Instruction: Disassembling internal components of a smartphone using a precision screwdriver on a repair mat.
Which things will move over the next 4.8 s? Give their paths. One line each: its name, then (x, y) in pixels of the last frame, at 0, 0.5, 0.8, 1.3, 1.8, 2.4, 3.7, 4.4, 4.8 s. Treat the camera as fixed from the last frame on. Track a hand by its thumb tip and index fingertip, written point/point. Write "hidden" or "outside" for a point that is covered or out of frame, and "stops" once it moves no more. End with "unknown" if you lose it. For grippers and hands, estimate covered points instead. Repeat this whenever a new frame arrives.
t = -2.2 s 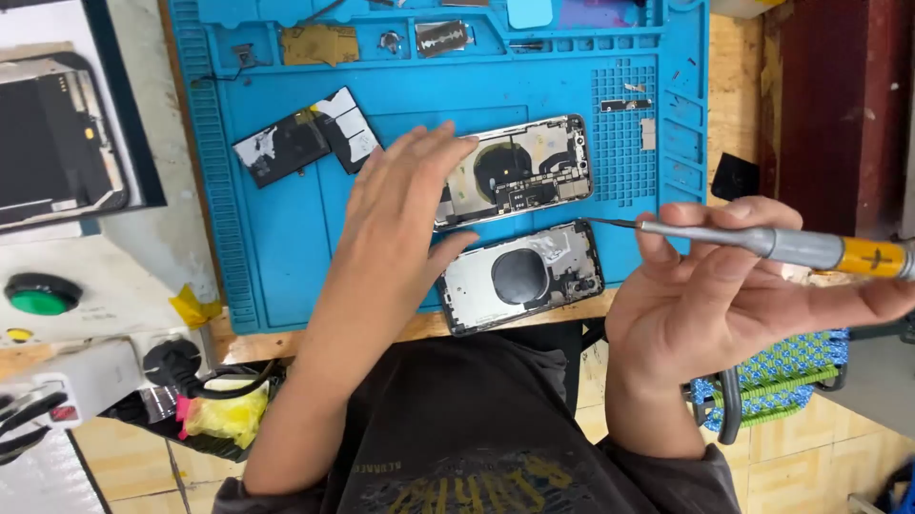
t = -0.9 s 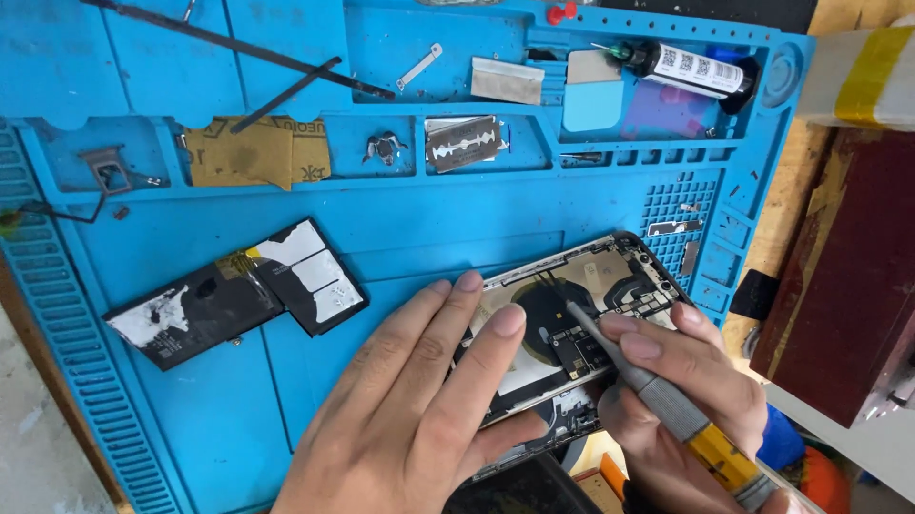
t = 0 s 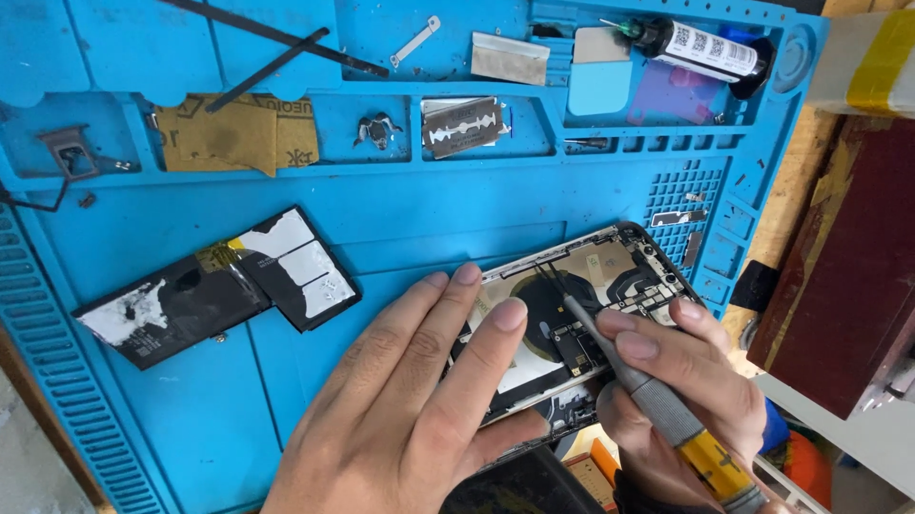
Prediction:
grey and yellow precision screwdriver: (658, 400) (648, 400) (635, 397) (648, 392) (653, 392) (648, 396) (627, 380) (631, 413) (797, 412)
silver phone chassis with logic board: (569, 323) (568, 317) (571, 312) (559, 292) (557, 289) (566, 292) (561, 303) (559, 323) (543, 305)
left hand: (546, 431)/(514, 308) (542, 428)/(512, 303) (541, 422)/(508, 308) (514, 445)/(485, 341) (517, 435)/(492, 330) (507, 427)/(481, 319) (524, 418)/(474, 278) (531, 446)/(497, 307) (504, 409)/(515, 330)
right hand: (613, 374)/(630, 343) (624, 394)/(681, 381) (601, 431)/(692, 445) (616, 391)/(624, 354) (648, 388)/(701, 343) (627, 417)/(690, 413) (609, 397)/(639, 355) (598, 408)/(629, 384) (773, 411)/(828, 395)

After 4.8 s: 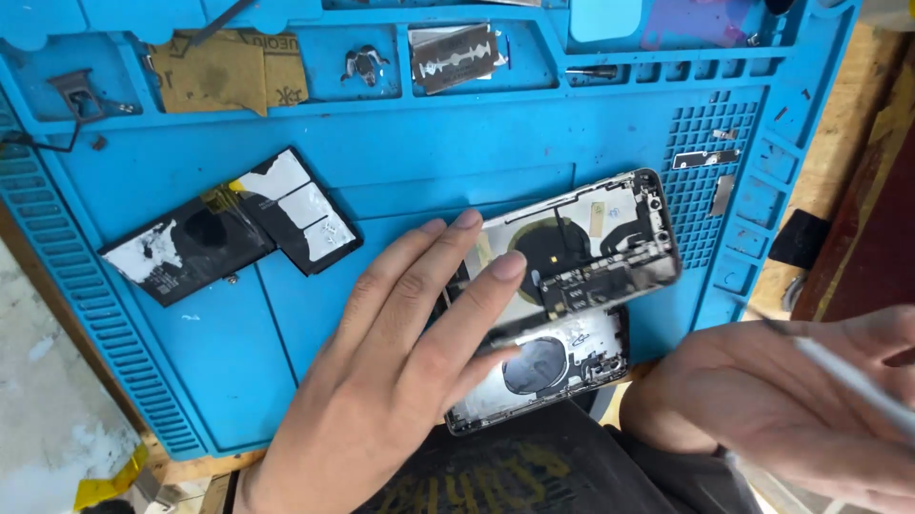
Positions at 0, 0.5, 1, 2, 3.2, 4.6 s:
grey and yellow precision screwdriver: (851, 378) (818, 345) (838, 378) outside outside outside
black-edged empty phone housing: (536, 368) (536, 368) (536, 368) (560, 409) stops
left hand: (512, 361)/(513, 272) (506, 347)/(520, 271) (487, 486)/(475, 484) outside/(478, 478) (497, 509)/(473, 448) outside/(477, 447)
right hand: (823, 377)/(890, 360) (903, 430)/(899, 361) outside/(821, 359) outside outside outside

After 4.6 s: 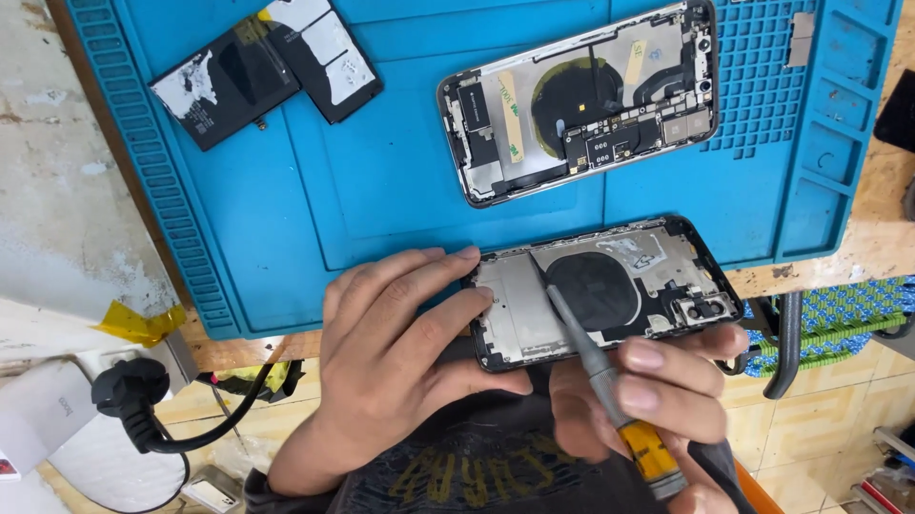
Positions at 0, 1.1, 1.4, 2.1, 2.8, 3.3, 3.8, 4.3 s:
grey and yellow precision screwdriver: (606, 383) (605, 381) (634, 382) (727, 367) (655, 438) (665, 400) (604, 394) (577, 396)
left hand: (521, 383)/(488, 294) (517, 379)/(484, 290) (519, 378)/(484, 294) (520, 366)/(507, 326) (363, 269)/(360, 252) (494, 381)/(459, 319) (518, 384)/(503, 303) (520, 384)/(500, 298)
right hand: (597, 419)/(662, 465) (601, 408)/(684, 480) (635, 392)/(738, 491) (731, 376)/(894, 429) (640, 434)/outside (653, 409)/(775, 500) (574, 383)/(670, 500) (538, 389)/(620, 497)

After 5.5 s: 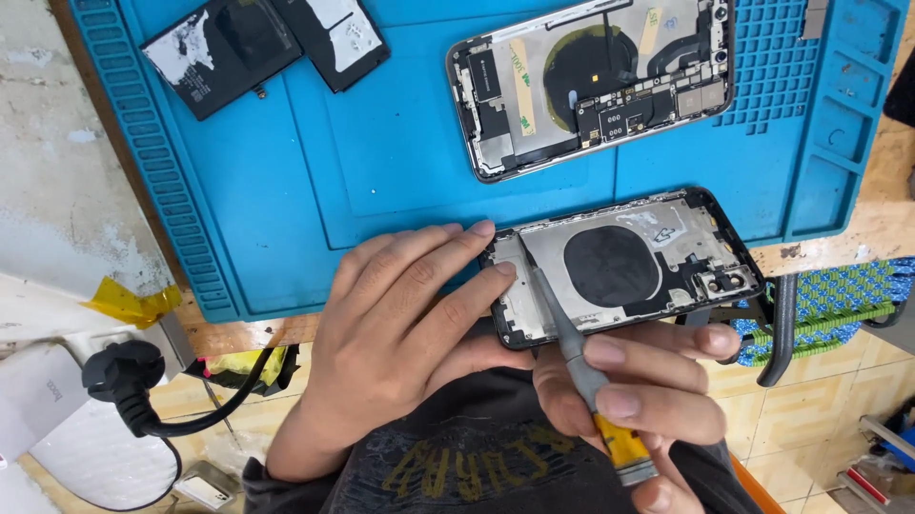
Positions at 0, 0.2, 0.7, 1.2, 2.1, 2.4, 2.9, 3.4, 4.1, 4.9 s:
grey and yellow precision screwdriver: (582, 368) (580, 370) (581, 371) (591, 366) (584, 344) (590, 349) (637, 359) (684, 366) (696, 375) (804, 351)
left hand: (524, 351)/(511, 266) (522, 352)/(506, 265) (520, 354)/(502, 265) (525, 356)/(504, 266) (531, 352)/(504, 252) (532, 346)/(507, 249) (532, 352)/(512, 263) (529, 352)/(523, 264) (455, 279)/(443, 273) (465, 284)/(448, 286)
right hand: (585, 408)/(641, 472) (547, 392)/(640, 467) (558, 415)/(659, 466) (601, 391)/(678, 470) (587, 378)/(614, 377) (562, 382)/(646, 392) (648, 414)/(700, 419) (696, 372)/(816, 451) (706, 377)/(839, 443) (791, 361)/outside

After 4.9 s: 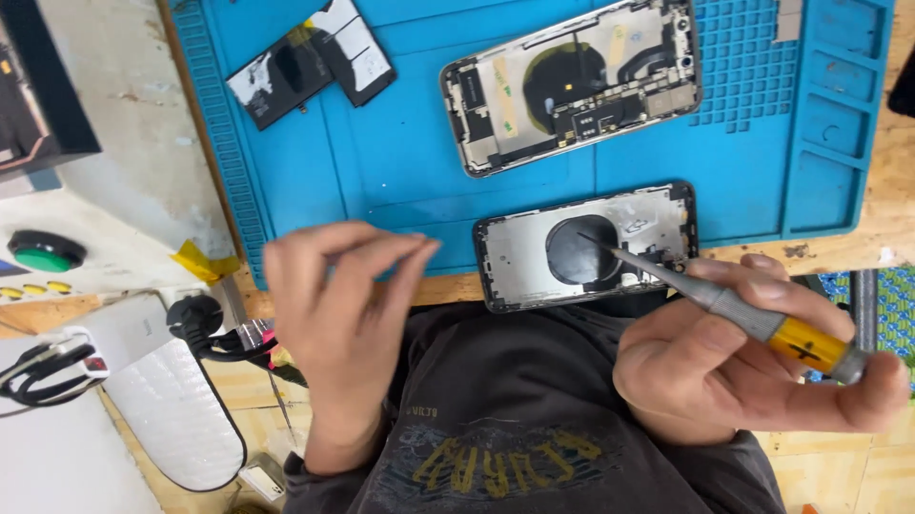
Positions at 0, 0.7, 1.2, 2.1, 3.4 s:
grey and yellow precision screwdriver: (736, 307) (649, 286) (657, 287) outside outside
silver phone chassis with logic board: (570, 84) (570, 84) (570, 84) (570, 84) (544, 76)
left hand: (435, 238)/(416, 234) (525, 234)/(521, 221) (529, 233)/(521, 219) (403, 122)/(390, 125) (470, 124)/(442, 116)
right hand: (736, 322)/(874, 373) (648, 287)/(755, 335) (666, 298)/(779, 336) outside outside

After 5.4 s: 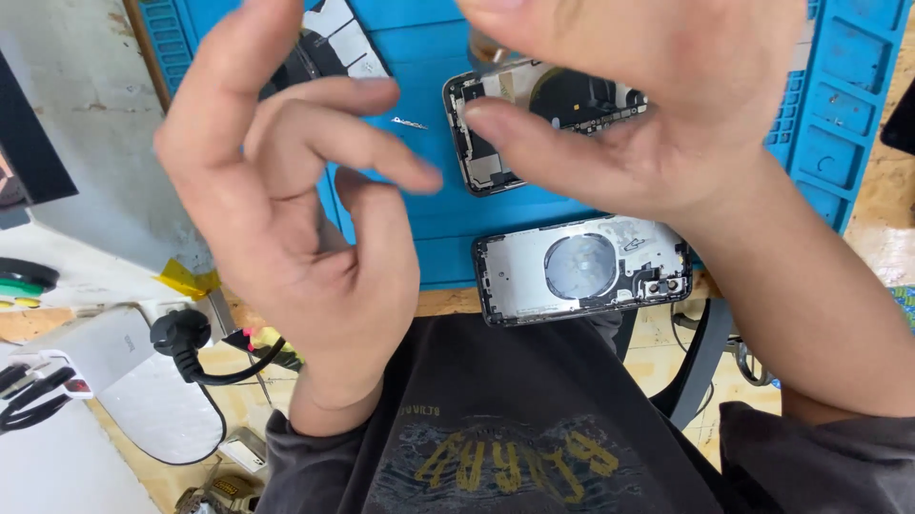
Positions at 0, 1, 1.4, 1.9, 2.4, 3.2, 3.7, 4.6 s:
grey and yellow precision screwdriver: hidden outside (500, 35) (503, 55) (499, 14) outside (587, 49) (452, 157)
silver phone chassis with logic board: (550, 121) (571, 122) (572, 121) (561, 121) (551, 109) (567, 116) (544, 136) (544, 136)
left hand: (346, 172)/(279, 38) (481, 148)/(448, 83) (479, 145)/(446, 86) (459, 158)/(405, 86) (344, 156)/(336, 122) (463, 125)/(443, 100) (328, 206)/(320, 192) (299, 262)/(262, 236)

